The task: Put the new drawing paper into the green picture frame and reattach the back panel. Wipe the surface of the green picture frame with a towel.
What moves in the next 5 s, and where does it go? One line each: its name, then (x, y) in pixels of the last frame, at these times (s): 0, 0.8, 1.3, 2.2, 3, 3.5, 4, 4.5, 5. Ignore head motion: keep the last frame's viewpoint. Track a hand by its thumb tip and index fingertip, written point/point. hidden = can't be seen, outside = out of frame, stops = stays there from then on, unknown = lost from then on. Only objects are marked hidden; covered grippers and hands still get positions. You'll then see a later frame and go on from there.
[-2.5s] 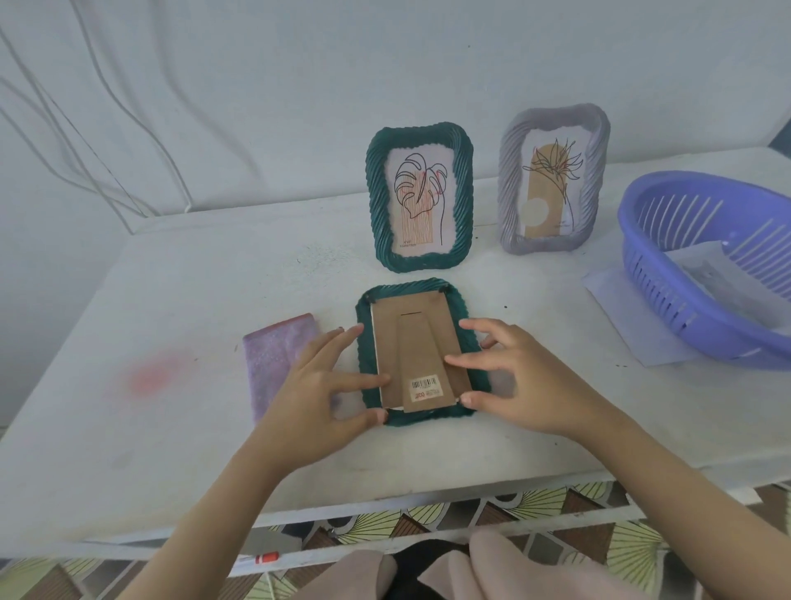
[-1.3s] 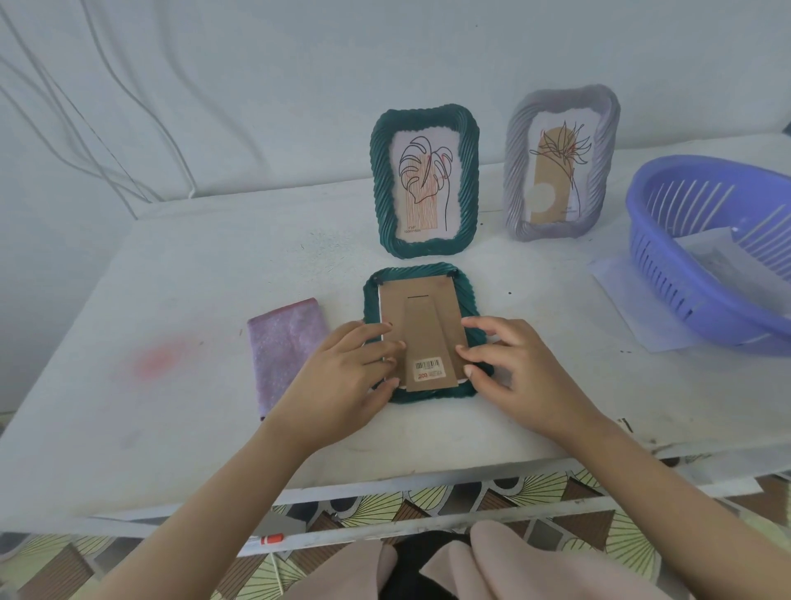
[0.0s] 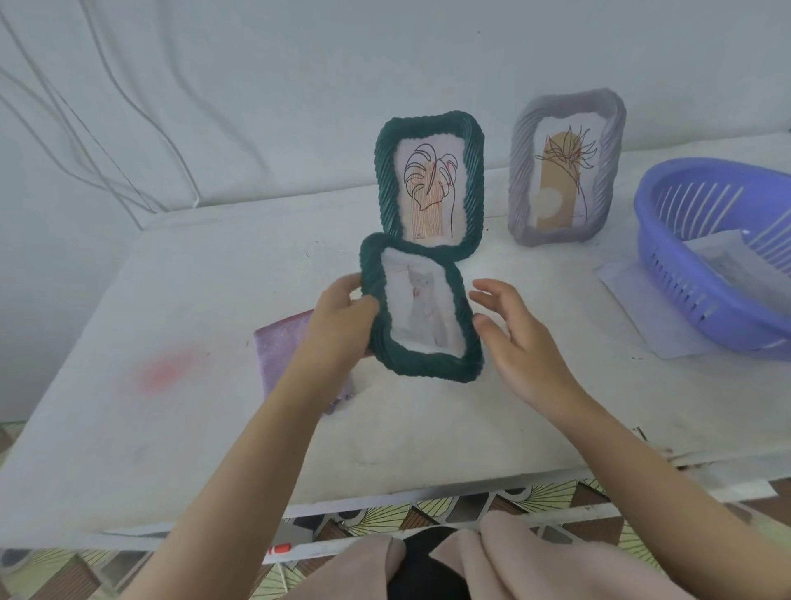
green picture frame with cat drawing: (420, 307) (424, 335) (426, 335) (417, 338) (417, 339) (415, 335) (417, 336) (419, 335) (440, 359)
purple towel: (287, 354) (306, 370) (346, 346) (427, 307) (410, 307) (436, 354) (407, 333) (463, 377) (382, 346)
left hand: (372, 302)/(387, 275) (294, 342)/(305, 310) (340, 320)/(343, 291) (405, 392)/(387, 315) (403, 389)/(376, 312) (403, 389)/(377, 311) (403, 390)/(378, 312) (401, 386)/(376, 310) (374, 335)/(362, 302)
right hand: (474, 312)/(467, 282) (475, 348)/(466, 304) (427, 338)/(436, 270) (417, 325)/(419, 280) (402, 317)/(400, 293) (437, 364)/(425, 359) (398, 350)/(387, 336) (458, 360)/(439, 333) (415, 321)/(402, 294)

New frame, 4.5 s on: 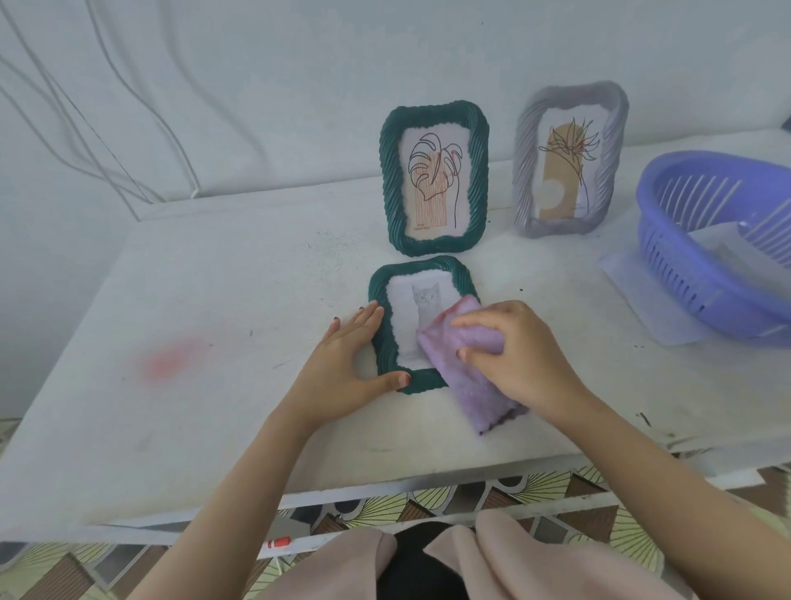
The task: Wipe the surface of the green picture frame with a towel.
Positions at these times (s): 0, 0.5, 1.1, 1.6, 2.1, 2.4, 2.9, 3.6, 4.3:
green picture frame with cat drawing: (426, 323) (450, 345) (429, 323) (436, 327) (414, 311) (404, 303) (364, 259) (285, 172) (291, 194)
purple towel: (471, 364) (394, 332) (293, 347) (272, 346) stops
left hand: (410, 373)/(382, 299) (384, 321)/(371, 289) (260, 343)/(275, 302) (382, 328)/(385, 296) (365, 321)/(373, 276) (352, 304)/(354, 237) (309, 266)/(295, 181) (240, 184)/(218, 95) (251, 205)/(232, 126)
right hand: (465, 348)/(446, 321) (424, 307)/(412, 281) (469, 319)/(477, 277) (475, 324)/(485, 270) (467, 327)/(478, 268) (452, 303)/(466, 230) (414, 223)/(407, 148) (321, 124)/(307, 84) (323, 146)/(311, 116)

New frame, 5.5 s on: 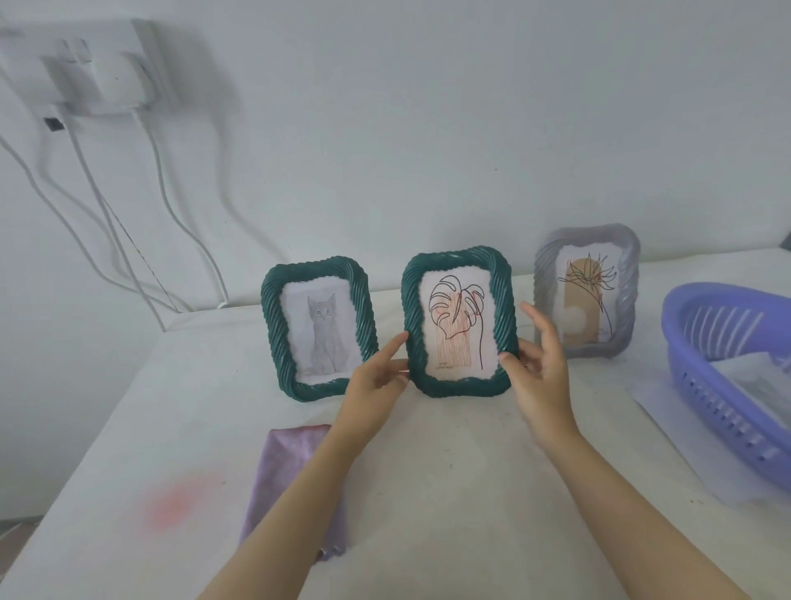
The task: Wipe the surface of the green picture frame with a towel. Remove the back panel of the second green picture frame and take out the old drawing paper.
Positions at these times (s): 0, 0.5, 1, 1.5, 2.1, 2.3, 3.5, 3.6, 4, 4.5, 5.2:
green picture frame: (459, 322) (468, 354) (461, 433) (464, 484) (471, 491) (469, 488) (465, 488) (465, 491) stops
brown cardboard back panel: hidden (490, 339) (458, 425) (460, 475) (464, 480) stops
left hand: (399, 382)/(409, 333) (447, 327)/(415, 290) (390, 407)/(388, 358) (387, 444)/(414, 424) (472, 516)/(412, 408) (467, 509)/(409, 406) (464, 512)/(419, 421) (469, 537)/(427, 443) (449, 580)/(438, 537) (440, 574)/(434, 545) (438, 573)/(440, 578)
right hand: (502, 354)/(516, 303) (498, 380)/(504, 329) (500, 432)/(495, 384) (511, 447)/(515, 397) (470, 495)/(490, 392) (471, 501)/(483, 396) (473, 489)/(479, 400) (488, 499)/(489, 421) (525, 582)/(521, 544) (521, 591)/(514, 559) (514, 581)/(516, 573)

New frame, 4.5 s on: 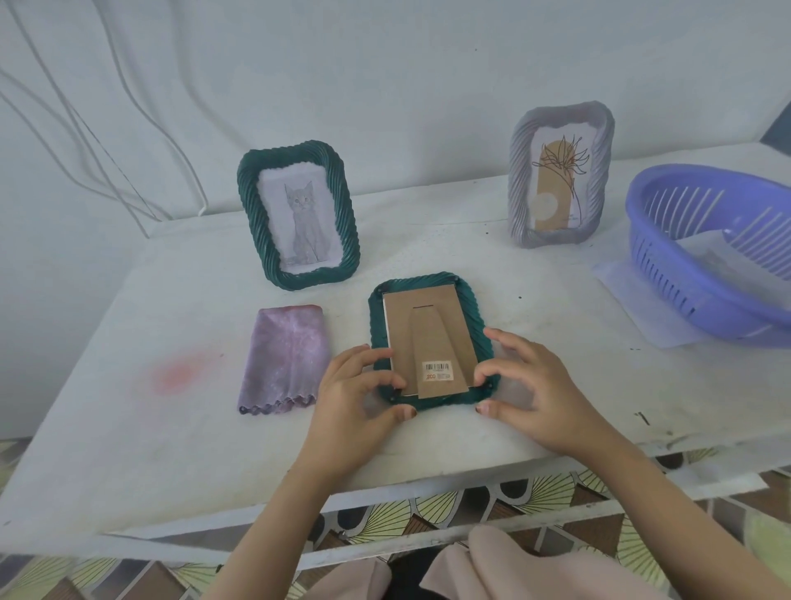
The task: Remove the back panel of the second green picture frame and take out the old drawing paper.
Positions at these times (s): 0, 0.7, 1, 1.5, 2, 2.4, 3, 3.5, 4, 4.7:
brown cardboard back panel: (430, 339) (430, 339) (430, 339) (431, 339) (431, 339) (430, 337) (432, 332) (505, 311) (518, 322) (547, 332)
left hand: (412, 406)/(407, 385) (411, 405)/(412, 406) (415, 389)/(413, 370) (434, 394)/(390, 317) (433, 390)/(397, 310) (438, 394)/(406, 313) (436, 397)/(415, 324) (424, 373)/(398, 309) (420, 371)/(401, 313) (426, 376)/(392, 312)
right hand: (477, 408)/(473, 388) (473, 407)/(474, 398) (481, 385)/(468, 363) (468, 331)/(461, 305) (462, 316)/(460, 291) (465, 312)/(461, 290) (460, 333)/(450, 314) (545, 303)/(536, 283) (542, 306)/(527, 284) (456, 333)/(458, 307)

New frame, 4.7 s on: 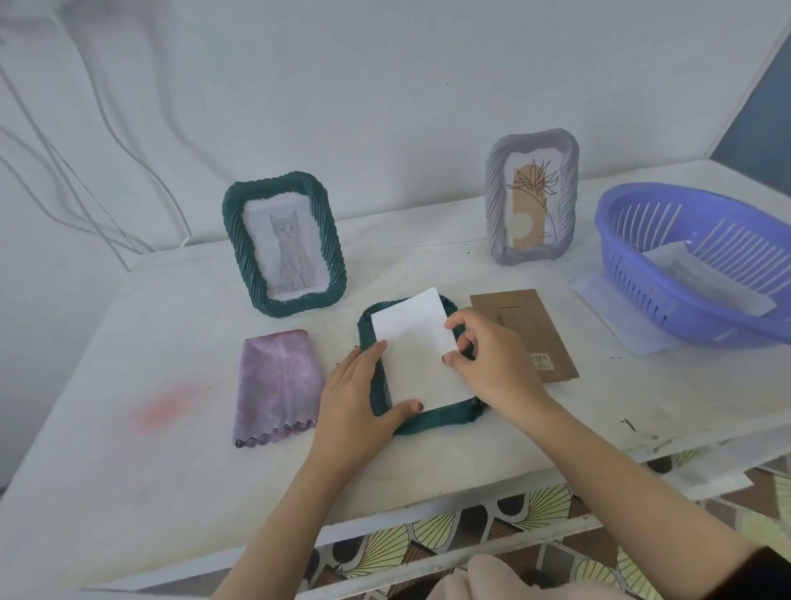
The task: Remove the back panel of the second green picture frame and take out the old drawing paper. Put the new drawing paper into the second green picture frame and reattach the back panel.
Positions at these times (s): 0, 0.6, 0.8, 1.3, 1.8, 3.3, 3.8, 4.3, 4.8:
paper with leaf drawing: (420, 351) (474, 314) (508, 298) (571, 278) (630, 285) (620, 330) stops
white paper with gray sketch: (707, 278) (707, 278) (707, 278) (707, 278) hidden (682, 284) (668, 284) (677, 266) (675, 265)
purple plastic basket: (702, 264) (702, 264) (702, 264) (766, 254) (783, 233) (712, 272) (699, 275) (687, 276) (675, 277)
left hand: (419, 396)/(382, 334) (433, 338)/(430, 313) (470, 320)/(479, 295) (544, 292)/(556, 263) (609, 296)/(612, 271) (703, 282)/(679, 243) (708, 284)/(671, 245) stops
right hand: (445, 352)/(446, 326) (506, 309)/(506, 295) (542, 294)/(546, 279) (714, 308)/(689, 300) (787, 236)/(761, 225) (726, 296)/(690, 272) (703, 330)/(691, 266) (698, 286)/(700, 253) (702, 286)/(695, 253)

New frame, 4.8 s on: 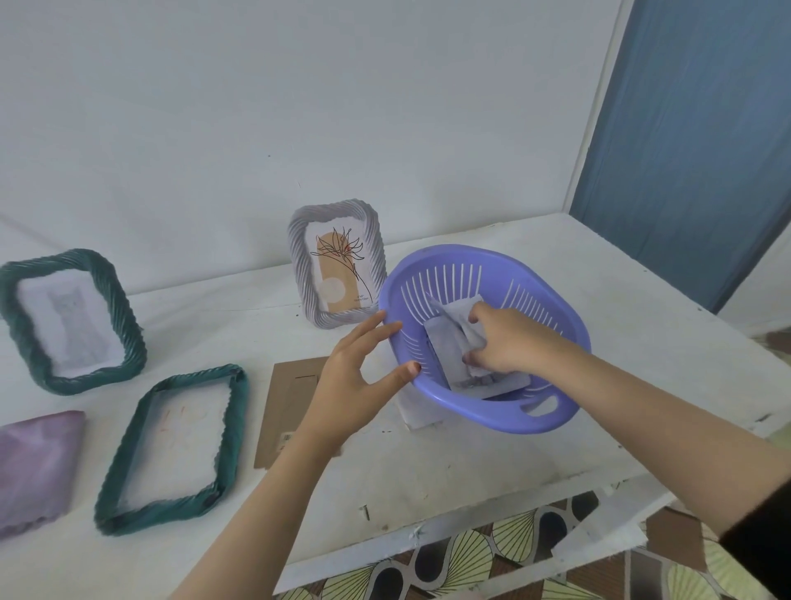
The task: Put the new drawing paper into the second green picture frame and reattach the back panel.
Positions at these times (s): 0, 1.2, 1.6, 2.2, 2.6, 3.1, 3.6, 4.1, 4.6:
white paper with gray sketch: (463, 329) (271, 382) (187, 431) (181, 439) (187, 440) (185, 440) (183, 439) stops
purple plastic basket: (483, 338) (505, 331) stops
left hand: (419, 365)/(407, 321) (235, 387)/(239, 360) (145, 426)/(146, 405) (144, 441)/(144, 416) (146, 443)/(143, 415) (146, 446)/(143, 407) (133, 456)/(151, 412) (148, 459)/(144, 412) (143, 462)/(138, 410)
right hand: (465, 355)/(472, 318) (308, 368)/(292, 354) (225, 411)/(211, 402) (195, 421)/(203, 403) (209, 416)/(210, 392) (198, 411)/(203, 387) (199, 416)/(204, 393) (199, 419)/(200, 394) (195, 415)/(190, 396)

